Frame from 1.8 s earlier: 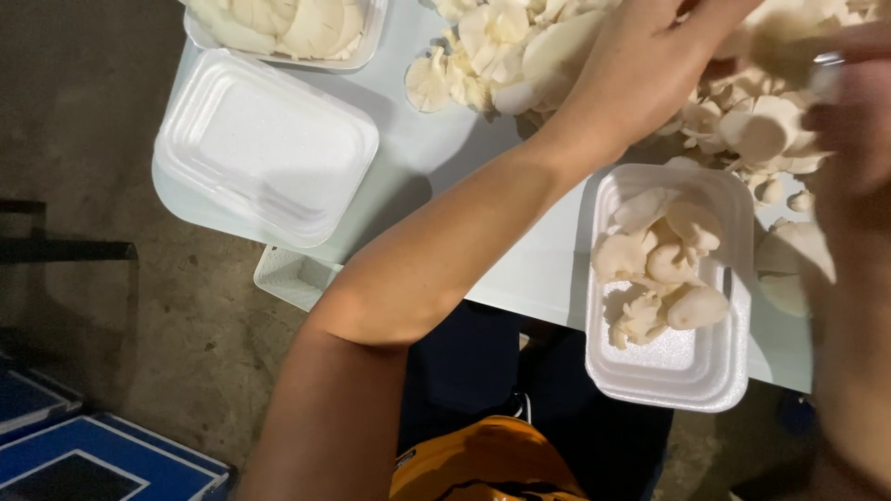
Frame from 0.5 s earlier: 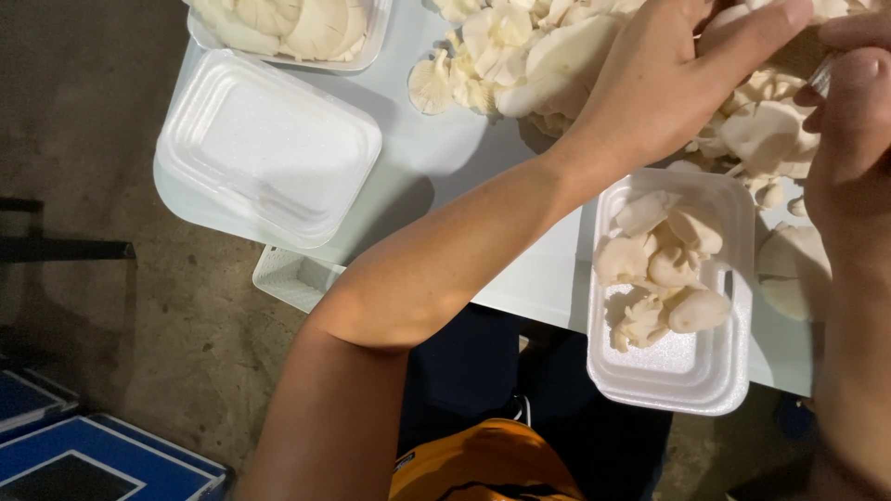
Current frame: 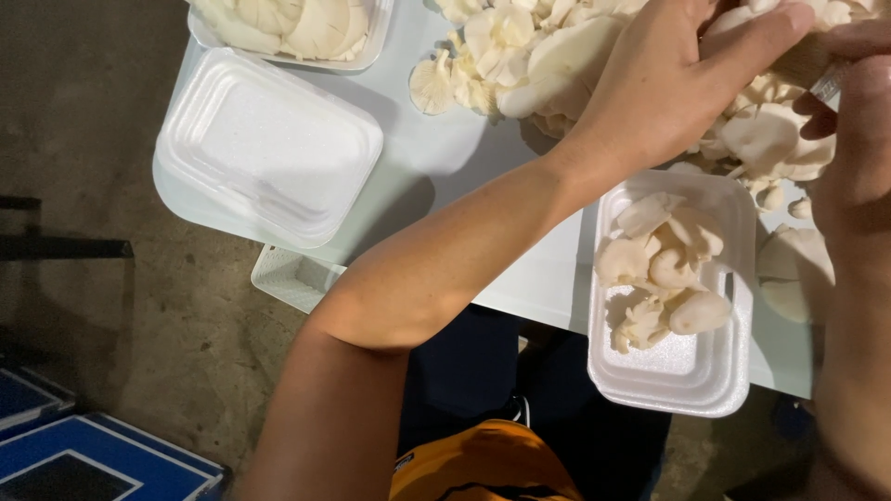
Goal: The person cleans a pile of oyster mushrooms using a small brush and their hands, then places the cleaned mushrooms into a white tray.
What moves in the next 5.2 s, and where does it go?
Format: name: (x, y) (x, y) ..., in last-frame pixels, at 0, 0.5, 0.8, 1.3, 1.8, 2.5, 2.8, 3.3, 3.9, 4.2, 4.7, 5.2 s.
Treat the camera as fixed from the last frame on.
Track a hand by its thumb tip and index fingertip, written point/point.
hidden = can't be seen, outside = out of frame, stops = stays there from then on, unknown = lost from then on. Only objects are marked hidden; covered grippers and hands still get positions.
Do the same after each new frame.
small brush with yellow handle: (828, 86) (831, 85) (830, 85) (832, 86) (830, 84) (854, 71) (858, 69) (863, 65) stops
left hand: (805, 15)/(786, 49) (806, 14)/(802, 29) (804, 20)/(798, 38) (809, 18)/(801, 31) (804, 15)/(792, 40) (801, 9)/(767, 45) (799, 6)/(781, 33) (749, 39)/(690, 47) stops
right hand: (879, 66)/(826, 46) (880, 71)/(836, 46) (878, 72)/(832, 45) (874, 78)/(834, 50) (875, 73)/(834, 48) outside/(844, 45) (881, 71)/(861, 31) (799, 128)/(874, 35) (851, 83)/(860, 33) (873, 77)/(865, 38) outside/(863, 32) (778, 134)/(879, 57)

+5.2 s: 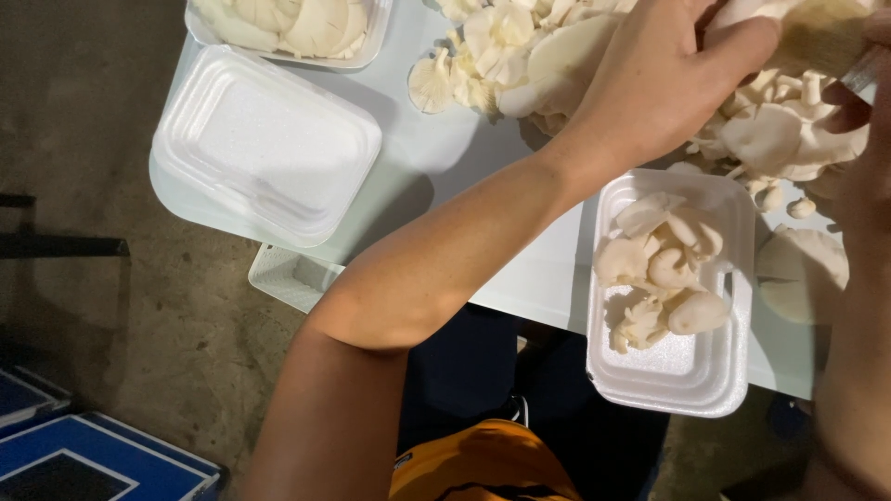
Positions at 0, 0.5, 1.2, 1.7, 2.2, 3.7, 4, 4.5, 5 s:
small brush with yellow handle: (865, 71) (847, 84) (813, 110) (813, 104) (882, 96) (793, 100) (796, 105) (776, 110) (821, 90)
round-capped oyster mushroom: (752, 13) (768, 18) (725, 19) (741, 41) (761, 15) (737, 1) (719, 2) (754, 7) (792, 12)
left hand: (756, 37)/(694, 53) (753, 46)/(696, 51) outside/(706, 47) outside/(707, 29) (745, 3)/outside outside/(738, 34) outside/(721, 36) outside/(703, 35) outside/(724, 59)

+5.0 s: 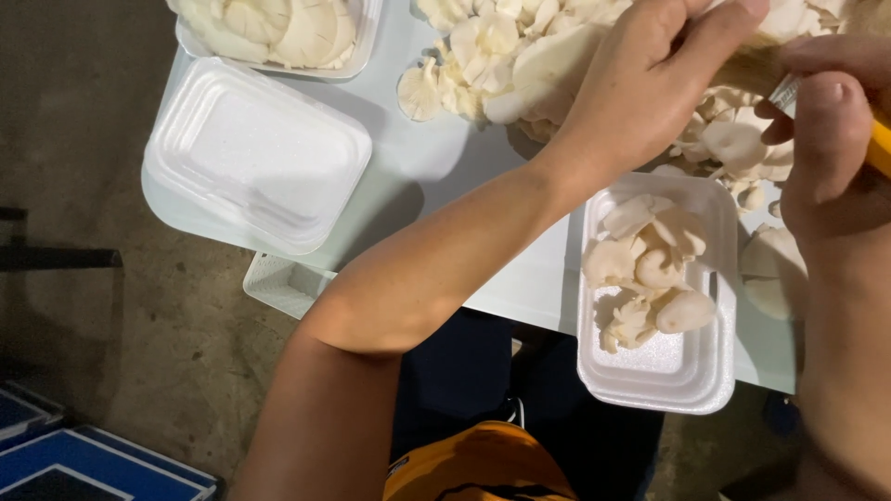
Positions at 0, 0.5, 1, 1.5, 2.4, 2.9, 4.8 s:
small brush with yellow handle: (787, 93) (814, 99) (816, 102) (842, 95) (850, 85) (816, 100) hidden
left hand: outside/(691, 66) (756, 3)/(680, 59) (760, 4)/(677, 58) (763, 6)/(690, 67) (771, 12)/(788, 41) (750, 4)/(693, 71) (744, 33)/outside
right hand: (829, 85)/(790, 62) (770, 92)/(785, 62) (772, 101)/(782, 62) (798, 85)/(784, 64) (801, 71)/(781, 43) (772, 85)/(756, 65) outside/(851, 73)

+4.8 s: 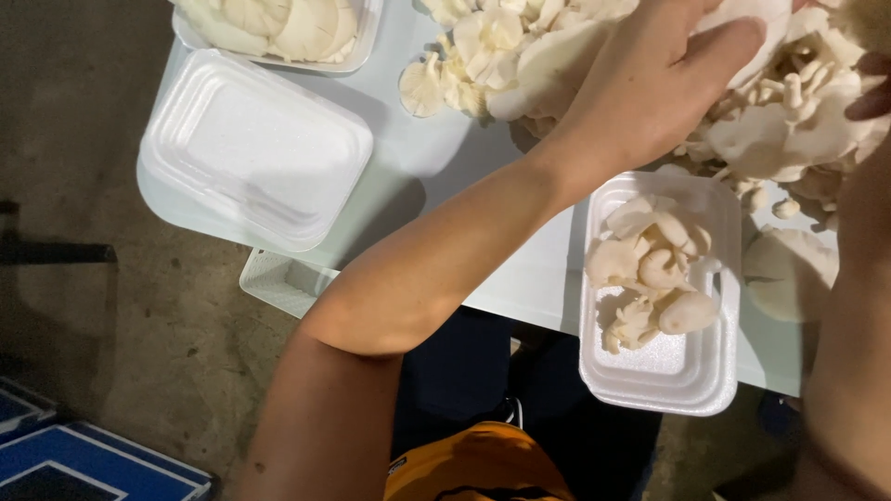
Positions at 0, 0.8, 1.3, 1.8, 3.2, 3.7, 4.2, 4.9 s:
small brush with yellow handle: hidden (835, 96) (834, 95) (845, 92) (824, 116) (824, 115) (822, 115) (831, 92)
round-capped oyster mushroom: (748, 31) (714, 21) (713, 34) (716, 24) (740, 16) stops
left hand: (754, 34)/outside (762, 1)/(692, 54) outside/(703, 36) outside/(691, 38) outside/(684, 46) outside/(685, 38) outside/(695, 40) outside/(703, 35)
right hand: outside/(857, 76) (827, 99)/(807, 60) (818, 98)/(800, 63) (835, 102)/(809, 66) (804, 108)/(792, 74) (802, 113)/(790, 75) (805, 106)/(791, 72) (826, 95)/(803, 61)

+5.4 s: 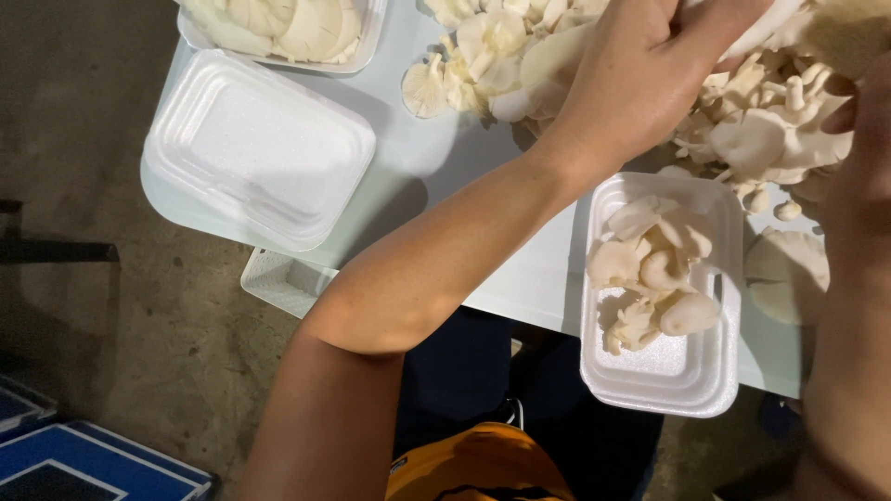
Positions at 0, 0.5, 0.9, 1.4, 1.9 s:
small brush with yellow handle: (866, 49) (854, 55) (849, 58) (846, 61) (863, 41)
right hand: (802, 124)/(844, 100) (877, 74)/(835, 68) (876, 78)/(843, 53) (869, 80)/(837, 54) (812, 126)/(847, 67)

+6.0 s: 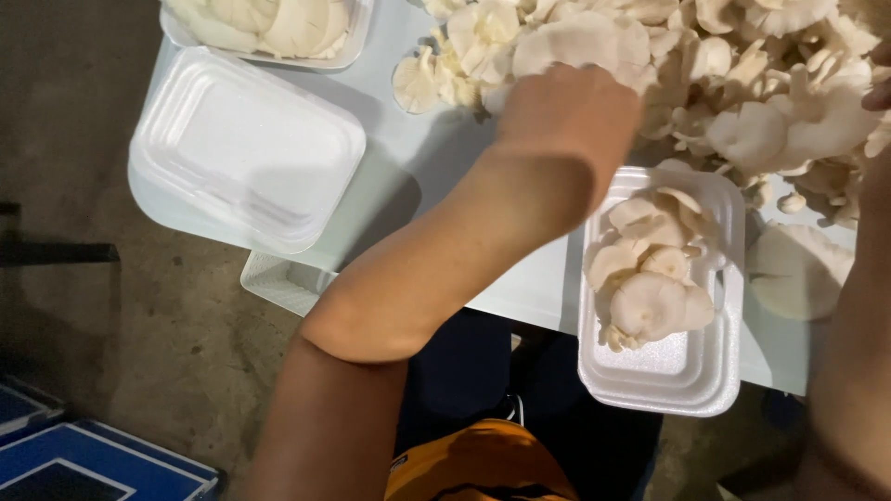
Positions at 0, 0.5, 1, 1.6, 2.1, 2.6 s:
small brush with yellow handle: hidden hidden (881, 22) (889, 18) (826, 86) (866, 29)
large broad oyster mushroom: (575, 46) (585, 36) (739, 35) (758, 44) (756, 53) (765, 52)
left hand: (596, 153)/(612, 159) (570, 114)/(619, 95) (716, 32)/(765, 20) outside outside (767, 13)/outside

